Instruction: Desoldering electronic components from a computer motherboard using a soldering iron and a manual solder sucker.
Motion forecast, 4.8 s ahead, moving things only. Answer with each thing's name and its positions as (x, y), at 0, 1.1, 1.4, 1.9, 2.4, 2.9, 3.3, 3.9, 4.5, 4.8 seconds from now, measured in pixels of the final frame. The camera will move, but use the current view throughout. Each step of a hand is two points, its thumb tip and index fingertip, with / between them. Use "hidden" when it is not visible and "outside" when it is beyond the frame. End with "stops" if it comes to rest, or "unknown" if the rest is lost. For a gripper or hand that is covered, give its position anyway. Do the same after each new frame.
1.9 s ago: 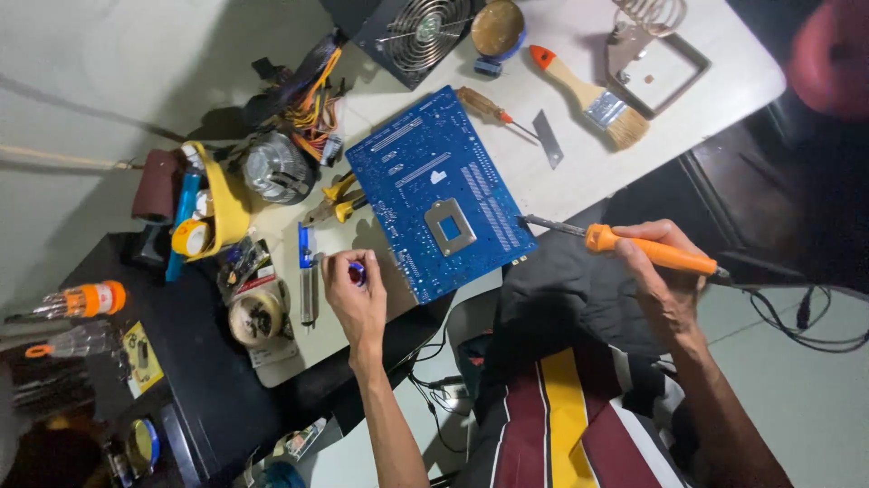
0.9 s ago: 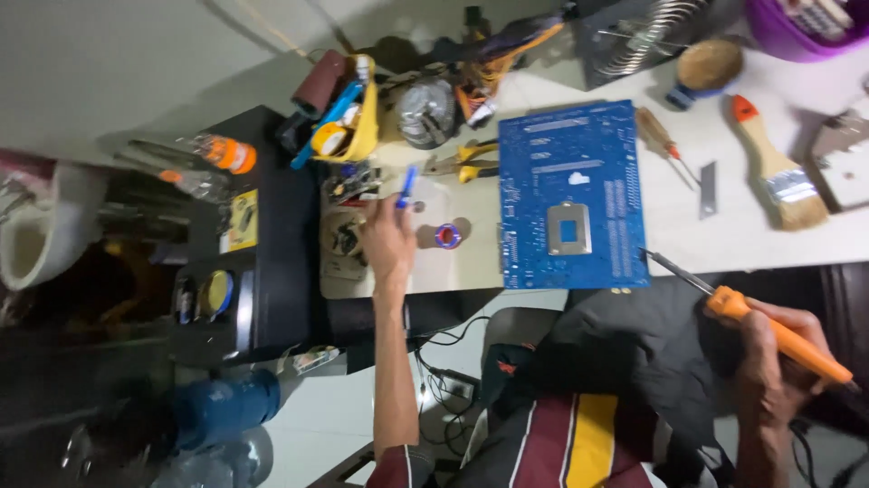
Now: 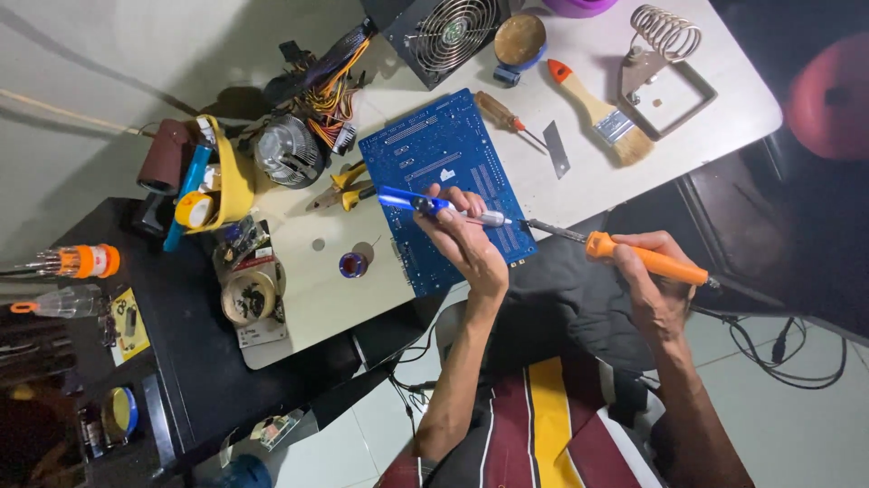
orange-handled soldering iron: (619, 252) (617, 252) (617, 251) (624, 250) (644, 265) (599, 278) (600, 280) (588, 280) (600, 264) (603, 257)
blue and silver solder sucker: (448, 209) (451, 219) (453, 222) (430, 228) (292, 269) (269, 282) (269, 280) (274, 276) stops
left hand: (444, 215)/(435, 187) (460, 219)/(440, 199) (459, 236)/(441, 216) (397, 242)/(418, 217) (245, 296)/(306, 275) (221, 299)/(282, 290) (224, 295)/(281, 288) (236, 285)/(279, 278) (240, 280)/(284, 278) (241, 279)/(284, 276)
right hand: (620, 241)/(620, 239) (619, 242)/(616, 239) (620, 241)/(618, 238) (632, 242)/(630, 239) (655, 266)/(647, 257) (595, 270)/(601, 263) (594, 275)/(604, 268) (579, 275)/(591, 267) (599, 254)/(608, 250) (601, 243)/(608, 240)

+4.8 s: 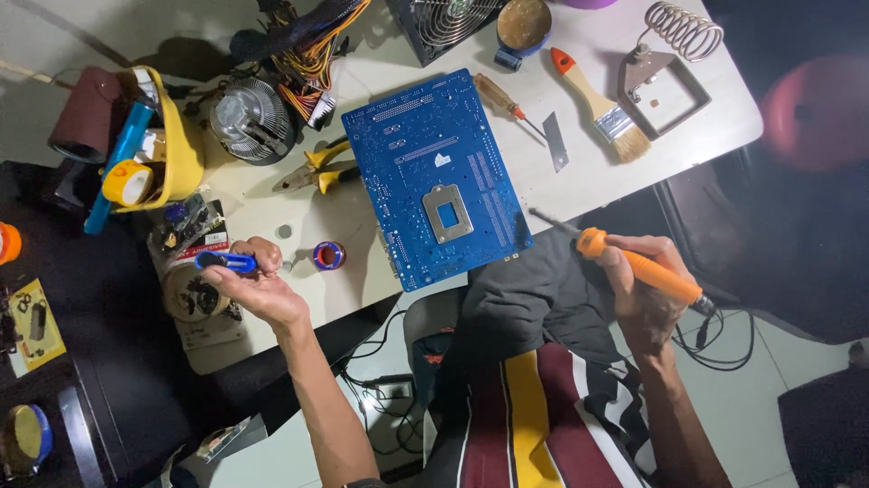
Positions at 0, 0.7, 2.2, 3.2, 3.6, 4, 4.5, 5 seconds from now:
orange-handled soldering iron: (612, 255) (604, 267) (631, 273) (640, 279) (641, 279) (637, 278) (637, 275) (616, 273)
small purple and red solder wire spool: (327, 255) (327, 255) (327, 255) (327, 255) (329, 261) (333, 254) (427, 233) (453, 236)
blue and silver solder sucker: (247, 263) (246, 262) (273, 229) (273, 243) stops
left hand: (205, 271)/(257, 268) (213, 269)/(229, 239) (280, 234)/(241, 206) (290, 238)/(254, 211) (351, 256)/(339, 244) (326, 253)/(332, 239) (426, 206)/(440, 219) (481, 210)/(489, 232)
right hand: (612, 241)/(617, 239) (600, 258)/(608, 253) (636, 270)/(640, 263) (644, 277)/(648, 271) (646, 277)/(649, 271) (643, 276)/(645, 272) (644, 273)/(642, 268) (620, 270)/(623, 262)

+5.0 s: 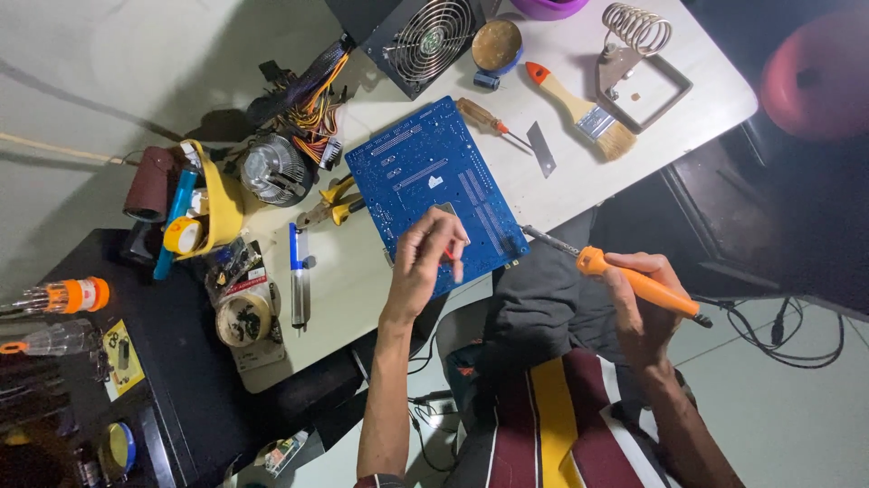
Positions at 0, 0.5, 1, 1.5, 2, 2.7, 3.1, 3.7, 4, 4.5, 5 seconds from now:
orange-handled soldering iron: (610, 271) (605, 271) (596, 268) (594, 268) (594, 269) (589, 271) stops
small purple and red solder wire spool: (445, 251) (448, 242) (457, 236) stops
left hand: (452, 226)/(465, 245) (483, 229)/(482, 229) stops
right hand: (612, 267)/(616, 260) (607, 264)/(611, 256) (595, 262)/(599, 252) (592, 264)/(598, 255) (593, 265)/(597, 256) (587, 265)/(591, 256) stops

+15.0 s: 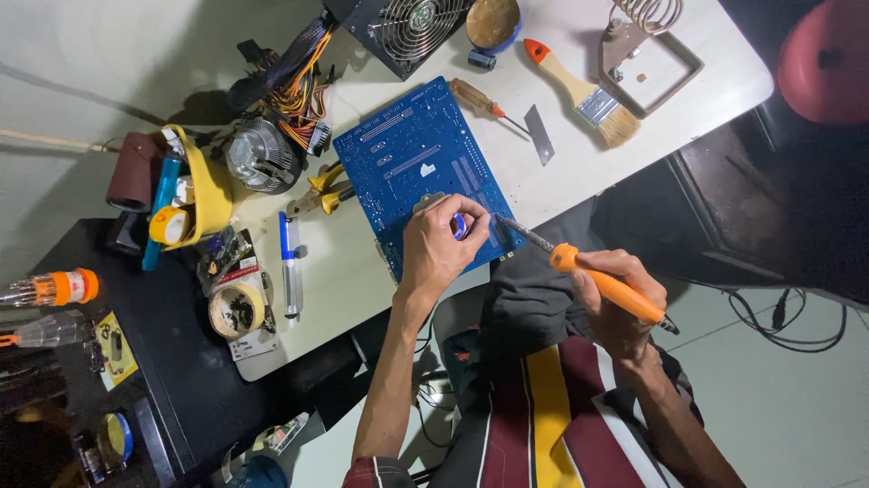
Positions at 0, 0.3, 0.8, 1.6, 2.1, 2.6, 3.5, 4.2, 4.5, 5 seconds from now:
small purple and red solder wire spool: (460, 225) (460, 225) (460, 225) (460, 225) (418, 234) (335, 273) stops
blue and silver solder sucker: (288, 264) (288, 264) (288, 264) (288, 264) (288, 264) (288, 264) (288, 264) (283, 263) (280, 262) (253, 253)
left hand: (485, 218)/(480, 216) (485, 218)/(481, 216) (484, 218)/(480, 217) (485, 218)/(480, 216) (444, 218)/(442, 215) (348, 253)/(344, 252) (347, 251)/(340, 251) (291, 264)/(278, 253) (289, 264)/(278, 254) (266, 259)/(246, 249)

